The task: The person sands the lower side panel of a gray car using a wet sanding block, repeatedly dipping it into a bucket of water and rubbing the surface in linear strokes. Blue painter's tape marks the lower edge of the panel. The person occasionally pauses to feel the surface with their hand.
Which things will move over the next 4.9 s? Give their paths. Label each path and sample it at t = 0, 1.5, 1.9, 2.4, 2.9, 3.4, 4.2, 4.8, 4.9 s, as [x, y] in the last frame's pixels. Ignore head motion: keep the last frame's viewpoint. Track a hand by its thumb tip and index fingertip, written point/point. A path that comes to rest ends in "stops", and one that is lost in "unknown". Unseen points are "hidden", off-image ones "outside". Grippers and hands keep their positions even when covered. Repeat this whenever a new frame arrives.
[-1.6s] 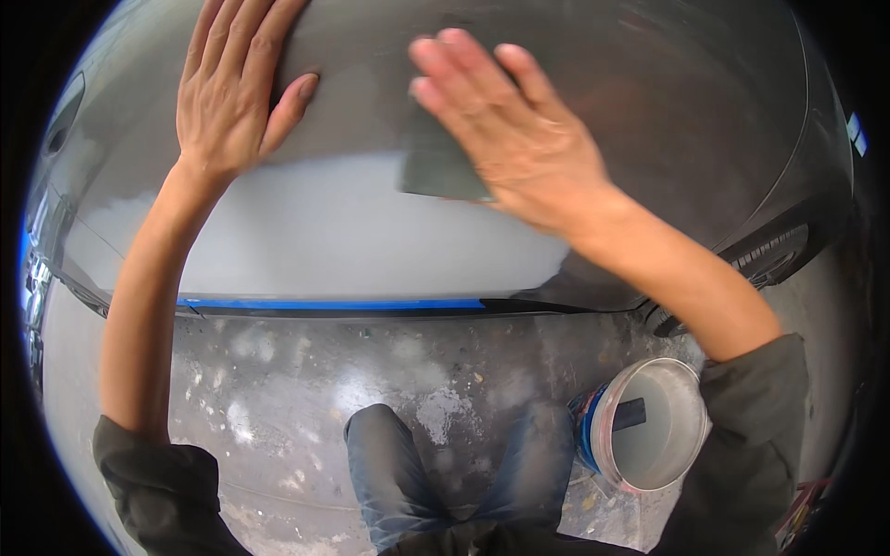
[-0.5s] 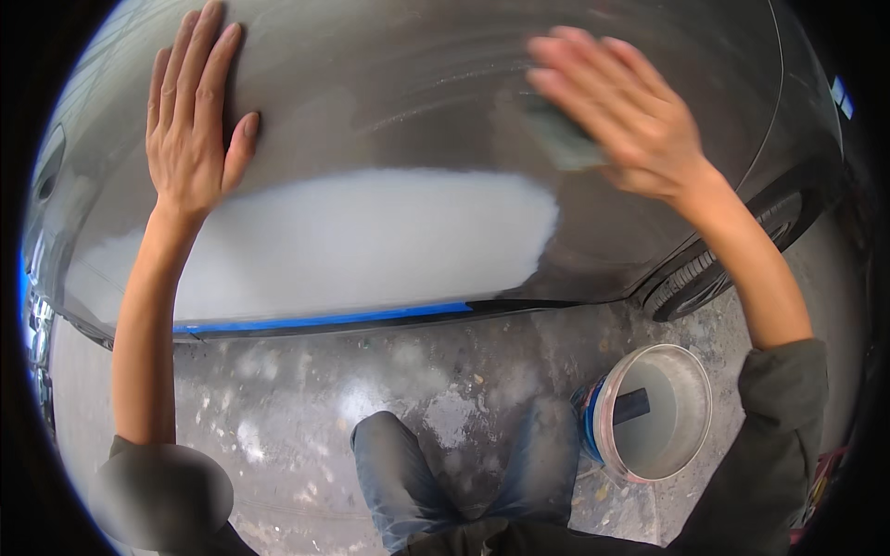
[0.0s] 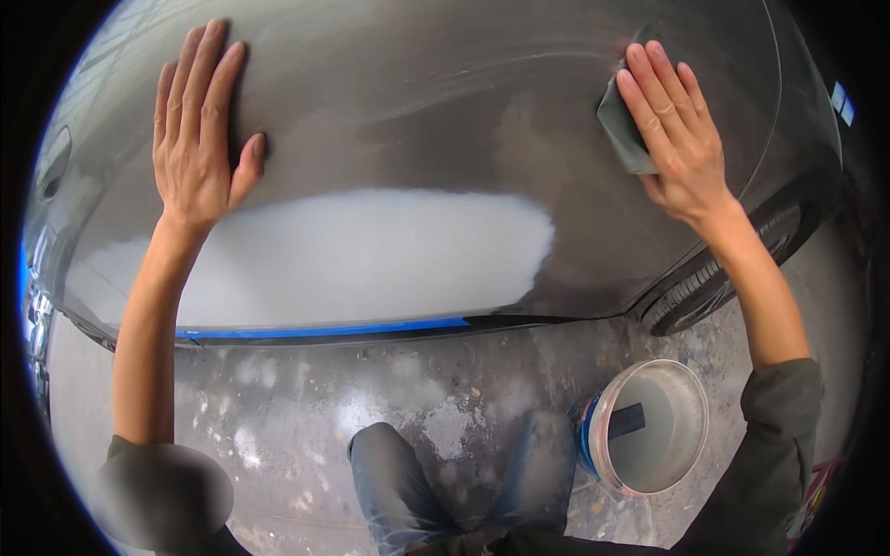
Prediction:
dark green sandpaper sheet: [629, 122] [472, 174] [333, 211] [233, 214] [254, 177] [343, 106] [647, 125] [631, 178] [558, 180]
left hand: [254, 125]/[241, 40] [249, 122]/[245, 44] [261, 119]/[237, 45] [181, 188]/[147, 144] [169, 192]/[140, 149] [166, 195]/[135, 152] [314, 76]/outside [212, 106]/[196, 30] [209, 110]/[191, 34]
right hand: [609, 126]/[586, 56] [516, 147]/[453, 99] [378, 186]/[312, 170] [275, 200]/[227, 190] [285, 163]/[229, 153] [379, 97]/[303, 80] [636, 143]/[655, 81] [625, 162]/[591, 109] [562, 160]/[505, 111]

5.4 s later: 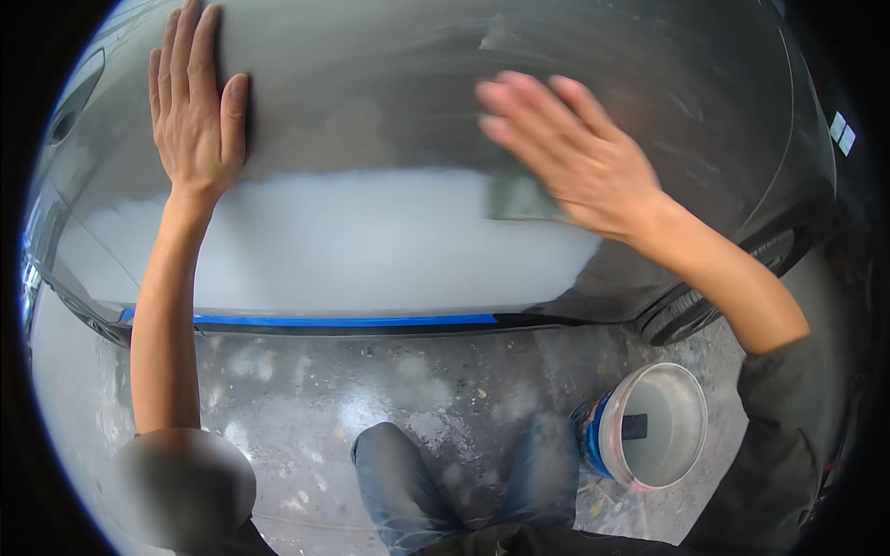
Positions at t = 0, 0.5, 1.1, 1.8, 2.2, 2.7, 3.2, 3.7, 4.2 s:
dark green sandpaper sheet: [528, 174] [476, 139] [359, 145] [678, 342] [622, 406] [625, 415] [780, 220] [635, 404] [634, 419]
left hand: [240, 74]/[216, 3] [227, 81]/[200, 25] [225, 90]/[213, 27] [220, 88]/[202, 16] unknown
right hand: [529, 153]/[463, 110] [492, 115]/[419, 65] [403, 129]/[328, 96] [684, 348]/[675, 328] [619, 404]/[615, 400] [637, 405]/[622, 404] [781, 223]/[760, 201] [629, 402]/[621, 397] [642, 411]/[630, 406]

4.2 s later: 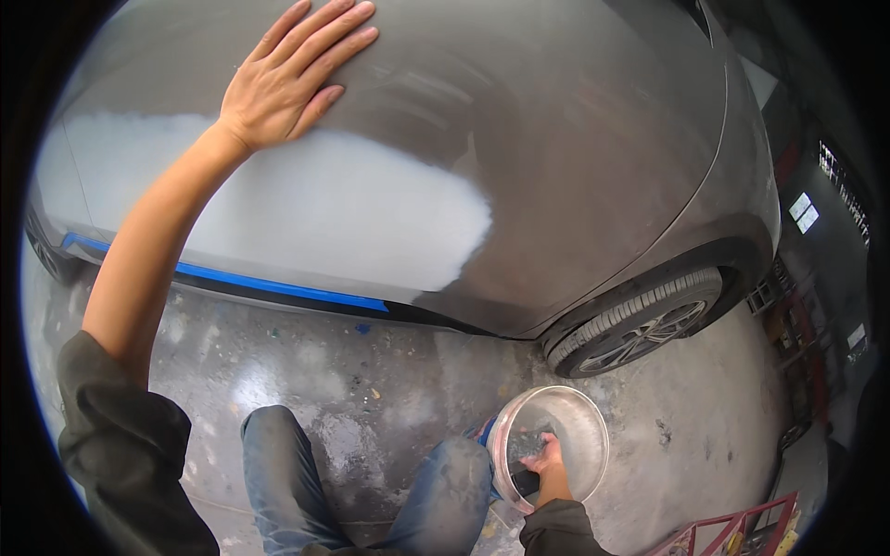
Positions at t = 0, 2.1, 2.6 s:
dark green sandpaper sheet: [530, 442] [583, 73] [478, 317]
left hand: [339, 81]/[371, 24] [211, 164]/[268, 117] [210, 166]/[248, 139]
right hand: [538, 435]/[526, 428] [616, 70]/[575, 63] [485, 297]/[491, 311]

